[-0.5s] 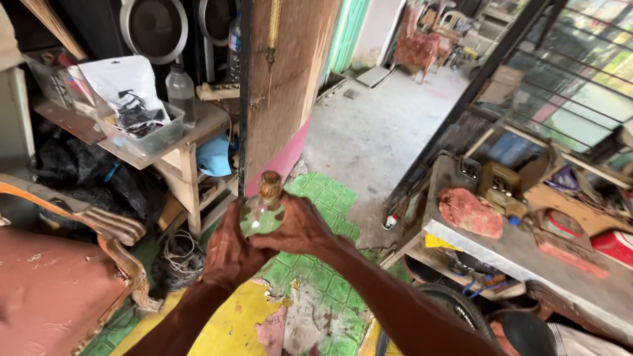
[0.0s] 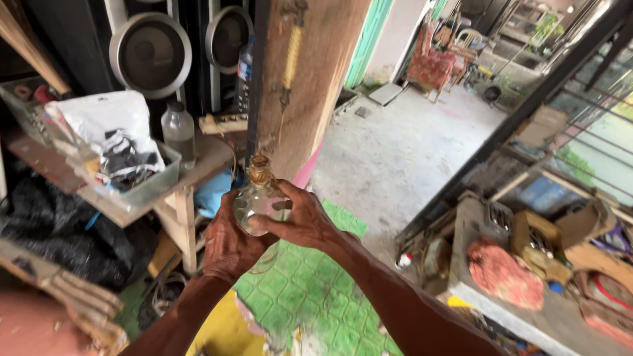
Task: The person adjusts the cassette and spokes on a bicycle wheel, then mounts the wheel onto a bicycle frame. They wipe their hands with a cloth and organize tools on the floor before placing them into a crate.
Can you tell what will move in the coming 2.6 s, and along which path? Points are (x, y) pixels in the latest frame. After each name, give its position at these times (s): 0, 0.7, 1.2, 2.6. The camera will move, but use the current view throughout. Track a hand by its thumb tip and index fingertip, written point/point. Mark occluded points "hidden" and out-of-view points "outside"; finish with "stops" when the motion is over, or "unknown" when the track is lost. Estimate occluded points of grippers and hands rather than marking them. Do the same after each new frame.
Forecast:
clear glass bottle with brown stopper: (260, 206) (220, 137) (215, 126) (250, 105)
wooden door with green side and brass handle: (297, 99) (284, 68) (292, 63) (340, 60)
left hand: (276, 230)/(238, 190) (237, 154)/(203, 125) (234, 142)/(199, 119) (254, 127)/(232, 93)
right hand: (253, 224)/(267, 184) (249, 124)/(247, 122) (252, 151)/(253, 148) (243, 121)/(253, 102)

